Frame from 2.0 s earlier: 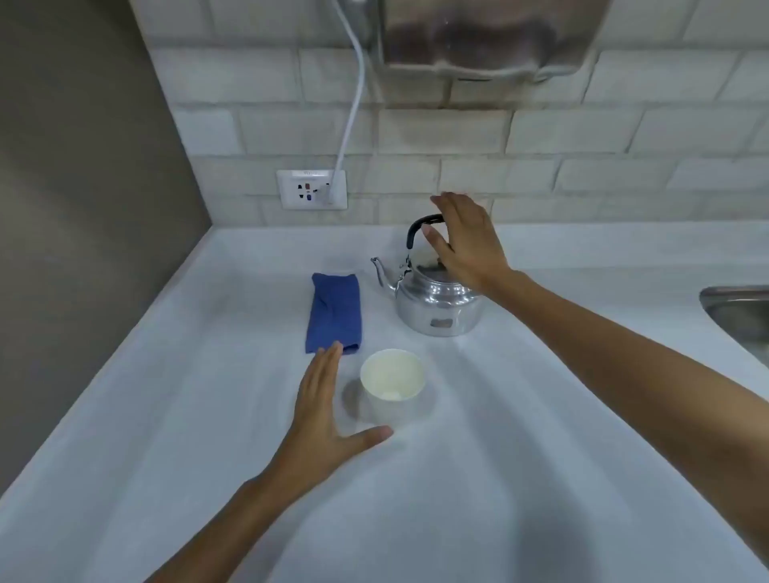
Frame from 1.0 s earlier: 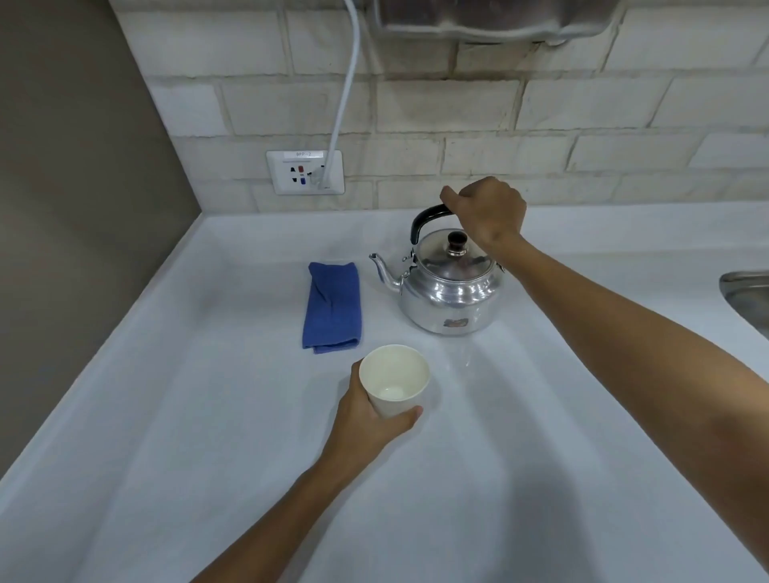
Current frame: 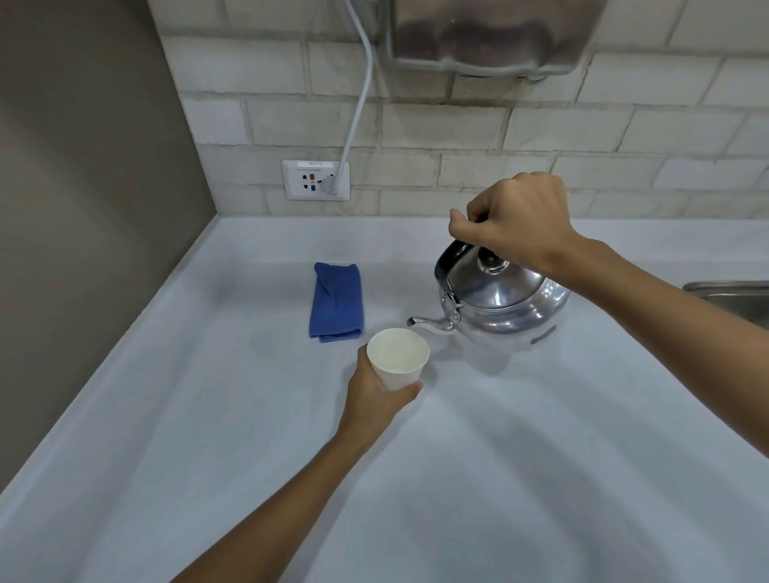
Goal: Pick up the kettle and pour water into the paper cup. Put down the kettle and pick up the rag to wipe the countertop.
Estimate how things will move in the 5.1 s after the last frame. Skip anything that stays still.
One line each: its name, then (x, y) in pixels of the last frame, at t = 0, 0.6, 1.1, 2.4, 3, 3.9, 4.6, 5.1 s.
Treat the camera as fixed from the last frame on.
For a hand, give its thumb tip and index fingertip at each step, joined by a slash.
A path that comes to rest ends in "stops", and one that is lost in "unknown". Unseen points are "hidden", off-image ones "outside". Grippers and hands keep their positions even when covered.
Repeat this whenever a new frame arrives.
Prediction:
silver kettle with black handle: (505, 301) (511, 293) (513, 292) (528, 278) (527, 278) (502, 320) (457, 279) (448, 282)
right hand: (460, 209)/(502, 227) (459, 208)/(497, 226) (464, 208)/(496, 222) (475, 192)/(508, 207) (474, 191)/(507, 207) (484, 221)/(519, 242) (460, 191)/(481, 207) (452, 203)/(469, 217)

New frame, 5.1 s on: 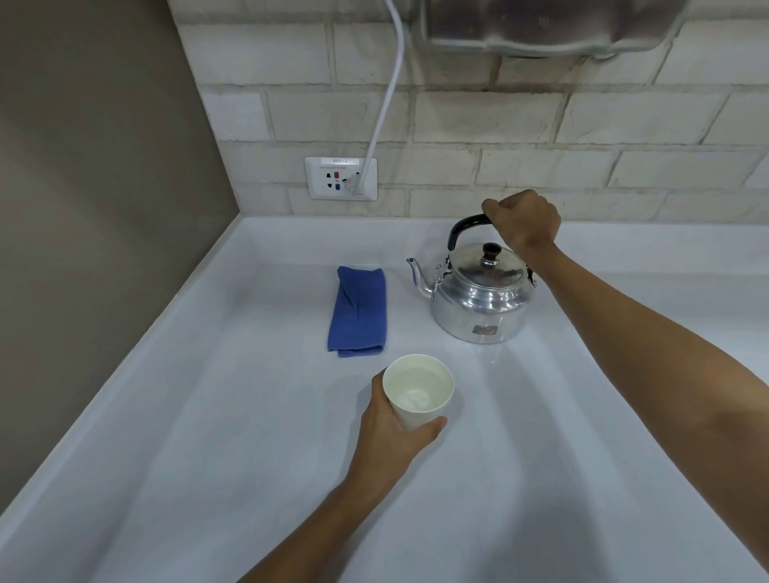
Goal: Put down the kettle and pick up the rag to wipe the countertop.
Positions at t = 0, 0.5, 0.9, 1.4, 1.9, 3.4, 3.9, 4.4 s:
folded blue rag: (358, 311) (358, 311) (358, 311) (361, 312) (352, 377) (389, 539) (382, 552) (416, 569)
left hand: (446, 422)/(402, 368) (437, 438)/(398, 372) (319, 367)/(314, 340) (369, 293)/(359, 276) (373, 373)/(393, 346) (404, 510)/(386, 454) (322, 442)/(306, 402) (320, 445)/(305, 402)
right hand: (492, 207)/(511, 225) (491, 193)/(497, 221) (468, 385)/(492, 352) (469, 399)/(489, 361) (467, 400)/(487, 360) (467, 399)/(491, 365) (360, 506)/(381, 448) (400, 553)/(402, 493)

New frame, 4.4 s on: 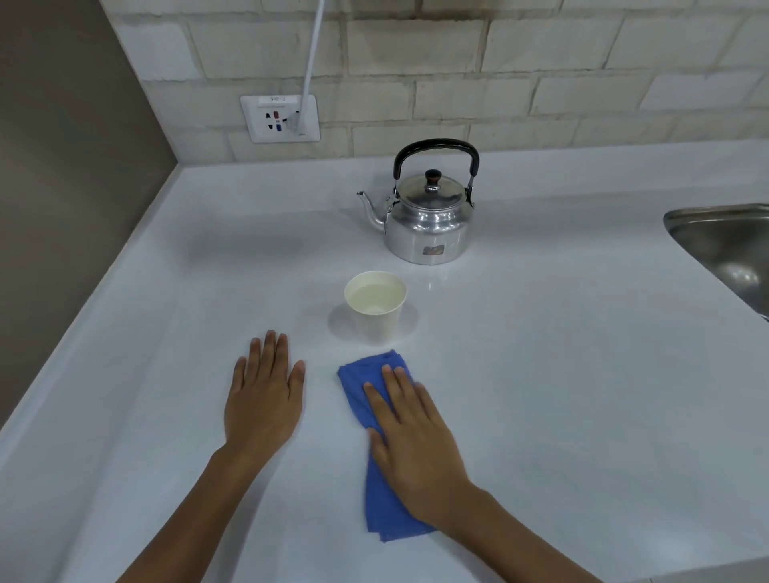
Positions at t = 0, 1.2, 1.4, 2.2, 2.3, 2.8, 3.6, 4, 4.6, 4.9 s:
folded blue rag: (389, 442) (450, 311) (441, 332) (485, 366) (490, 358) (453, 407) (385, 439) (298, 380) (321, 318) (327, 281)
left hand: (294, 363)/(276, 330) (298, 367)/(277, 332) (299, 366)/(278, 332) (296, 365)/(275, 332) (296, 363)/(275, 331) (334, 367)/(322, 334) (414, 427)/(391, 378) (319, 352)/(298, 316) (341, 300)/(343, 271) (343, 267)/(344, 242)
right hand: (374, 427)/(372, 387) (433, 295)/(426, 269) (414, 318)/(408, 288) (468, 345)/(468, 309) (474, 335)/(478, 302) (474, 332)/(477, 304) (490, 321)/(500, 295) stops

